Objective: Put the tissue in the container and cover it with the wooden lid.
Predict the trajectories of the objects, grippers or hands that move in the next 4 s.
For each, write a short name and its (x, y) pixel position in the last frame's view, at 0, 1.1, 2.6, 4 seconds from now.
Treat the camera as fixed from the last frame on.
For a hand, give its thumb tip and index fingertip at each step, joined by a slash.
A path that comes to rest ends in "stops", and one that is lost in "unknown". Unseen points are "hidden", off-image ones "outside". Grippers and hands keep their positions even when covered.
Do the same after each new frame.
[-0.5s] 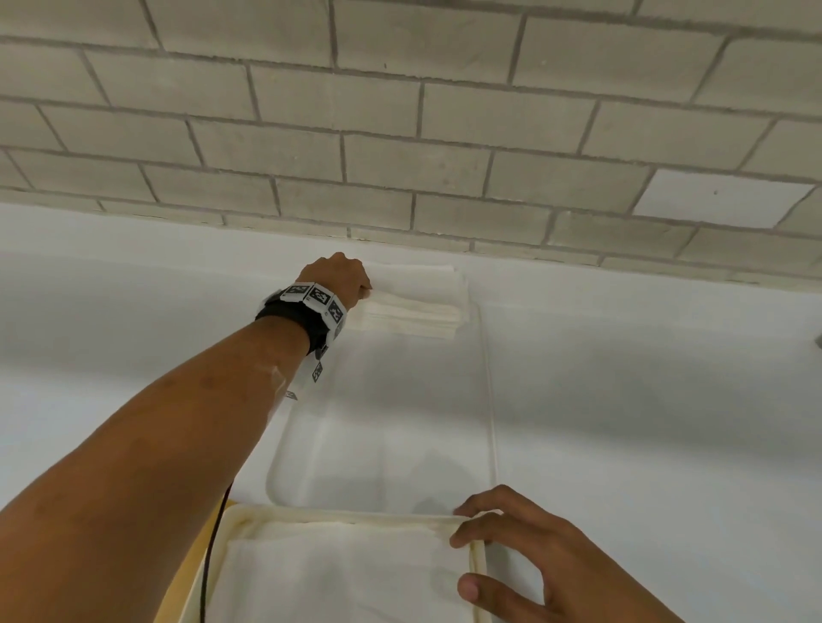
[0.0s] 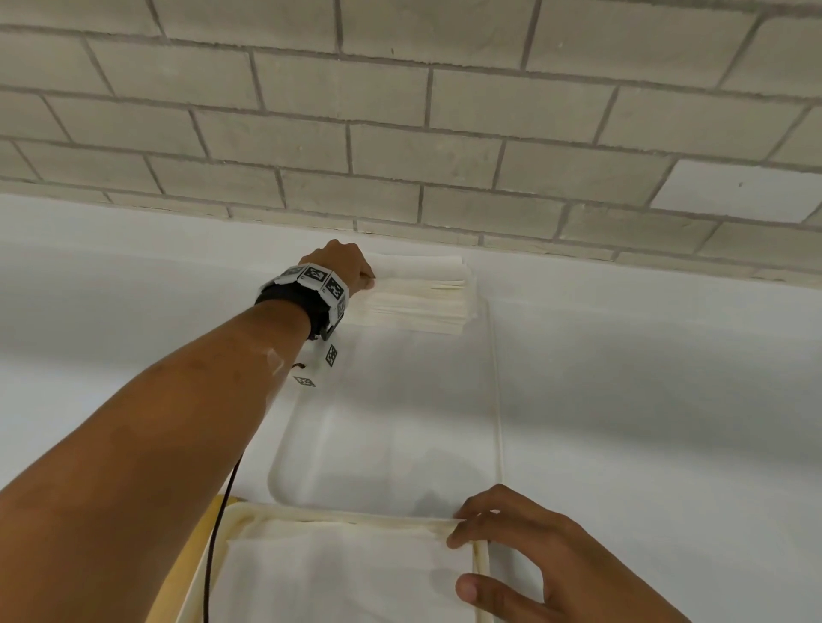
white tissue: (414, 271) outside outside outside
slotted wooden lid: (187, 565) (187, 565) (327, 618) outside
left hand: (373, 278)/(370, 276) (322, 497)/(325, 514) outside/(327, 478) outside/(273, 507)
right hand: (458, 587)/(443, 545) outside/(419, 550) outside/(401, 559) outside/(420, 564)

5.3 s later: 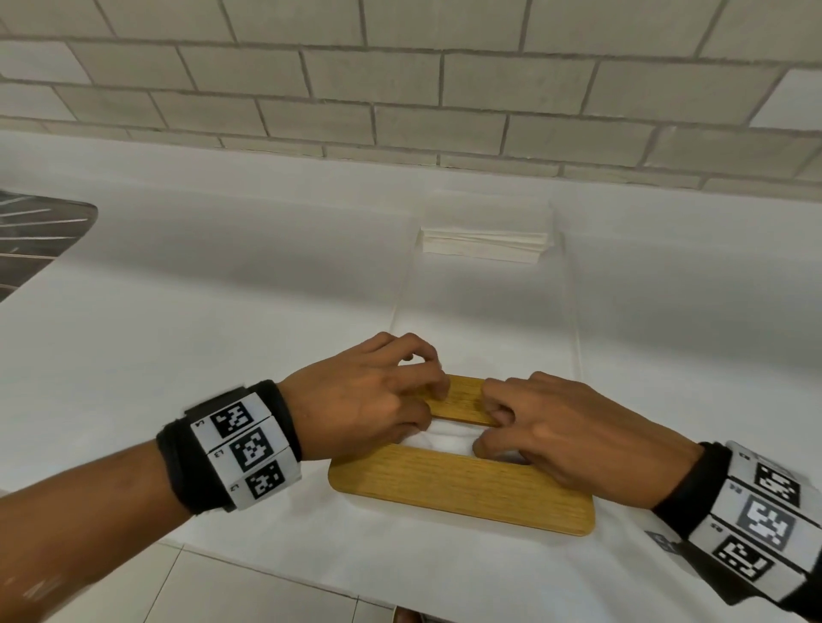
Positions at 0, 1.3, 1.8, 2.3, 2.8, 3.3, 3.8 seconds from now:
white tissue: (455, 437) (477, 435) (472, 444) (475, 440) stops
left hand: (419, 424)/(413, 430) (443, 413)/(425, 402) (414, 414)/(424, 406) (417, 414)/(397, 410) (424, 408)/(410, 401) (433, 411)/(404, 400) (435, 410)/(418, 385)
right hand: (495, 449)/(482, 458) (495, 437)/(476, 430) (513, 431)/(504, 438) (524, 437)/(530, 434) (535, 436)/(528, 422) (524, 439)/(531, 426) (514, 427)/(519, 411)

